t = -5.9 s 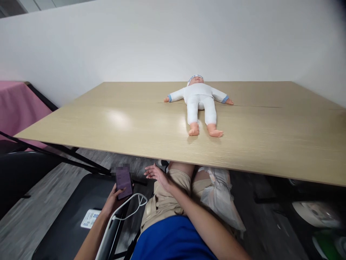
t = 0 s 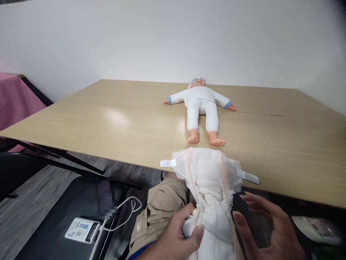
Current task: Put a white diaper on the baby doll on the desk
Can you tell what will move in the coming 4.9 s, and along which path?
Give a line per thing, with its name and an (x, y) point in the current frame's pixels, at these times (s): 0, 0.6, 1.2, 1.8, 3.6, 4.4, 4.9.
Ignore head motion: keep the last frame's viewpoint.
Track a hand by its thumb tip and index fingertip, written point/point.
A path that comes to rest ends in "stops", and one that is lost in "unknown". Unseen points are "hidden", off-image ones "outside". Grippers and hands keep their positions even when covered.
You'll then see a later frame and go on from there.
white diaper: (211, 199) (205, 196) (203, 180) (202, 176) (198, 124) stops
left hand: (205, 231)/(200, 229) (195, 196)/(188, 193) (186, 133)/(214, 133) (210, 128)/(220, 128) (184, 124)/(193, 118) (172, 126)/(186, 127) (189, 135)/(190, 124)
right hand: (234, 214)/(246, 198) (195, 177)/(191, 159) (195, 173)/(189, 156) (192, 169)/(187, 151) (221, 121)/(212, 118) (223, 131)/(210, 128) (207, 139)/(206, 124)

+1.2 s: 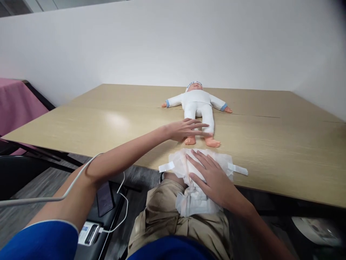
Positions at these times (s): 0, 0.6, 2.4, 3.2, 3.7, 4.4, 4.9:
white diaper: (199, 181) (198, 177) (194, 126) (194, 126) (194, 127) (194, 121) (197, 108)
left hand: (183, 135)/(209, 135) (205, 130)/(214, 130) (180, 127)/(189, 121) (169, 129)/(183, 130) (185, 137)/(187, 126) (185, 123)/(186, 122) (187, 96)/(187, 100)
right hand: (191, 174)/(186, 157) (188, 170)/(183, 153) (215, 124)/(207, 121) (218, 133)/(206, 131) (203, 141)/(202, 127) (208, 126)/(204, 125) (207, 98)/(205, 102)

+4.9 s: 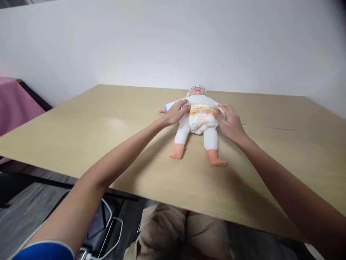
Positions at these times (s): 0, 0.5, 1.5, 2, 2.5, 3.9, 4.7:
white diaper: (202, 120) (198, 116) (197, 130) (196, 130) (196, 125) (193, 128) (197, 128)
left hand: (190, 106)/(191, 109) (189, 102)/(188, 105) (218, 124)/(214, 116) (213, 125)/(212, 114) (181, 115)/(181, 113) (187, 114)/(182, 113) (195, 140)/(186, 142)
right hand: (214, 110)/(211, 112) (206, 104)/(203, 108) (221, 132)/(229, 136) (207, 111)/(211, 119) (208, 122)/(204, 113) (196, 109)/(194, 105) (199, 141)/(203, 146)

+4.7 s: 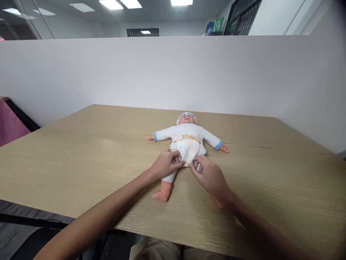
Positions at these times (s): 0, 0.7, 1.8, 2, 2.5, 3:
baby doll in white outfit: (188, 140) (188, 140) (188, 140) (188, 140) (187, 141) outside
white diaper: (188, 150) (188, 150) (186, 150) (186, 151) outside outside
left hand: (186, 163)/(178, 164) (184, 160)/(178, 156) (177, 148)/(180, 137) (176, 146)/(183, 136) (171, 135)/(168, 131) outside
right hand: (191, 164)/(194, 168) (192, 161)/(198, 159) (196, 155)/(195, 139) (199, 151)/(194, 136) (204, 137)/(204, 138) unknown

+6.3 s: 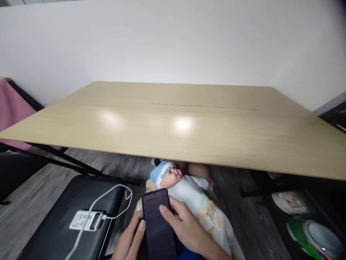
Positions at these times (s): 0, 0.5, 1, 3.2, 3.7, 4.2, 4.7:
black smartphone: (159, 227) (159, 227) (161, 207) (166, 207) stops
right hand: (160, 205)/(155, 211) (166, 242)/(156, 208) (170, 201)/(162, 182) (168, 203)/(169, 172) (173, 207)/(169, 178) (175, 209)/(169, 179) (176, 211)/(169, 180)

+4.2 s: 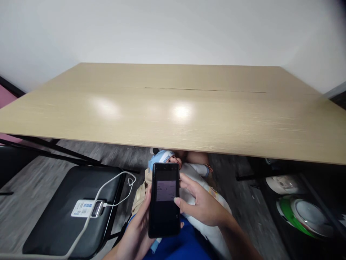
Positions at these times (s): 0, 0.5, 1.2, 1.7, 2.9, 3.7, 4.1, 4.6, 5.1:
left hand: (154, 192)/(170, 187) (154, 193)/(168, 187) (154, 192)/(170, 187) (155, 192)/(168, 186) (156, 191)/(173, 189) (154, 191)/(174, 191) (155, 191)/(172, 188) (153, 199)/(159, 183) (153, 198)/(157, 181)
right hand: (173, 201)/(166, 170) (175, 202)/(167, 171) (174, 194)/(166, 171) (175, 196)/(167, 172) (175, 194)/(167, 172) (174, 194)/(166, 174) (175, 196)/(167, 172) (160, 196)/(167, 168) (158, 197)/(166, 170)

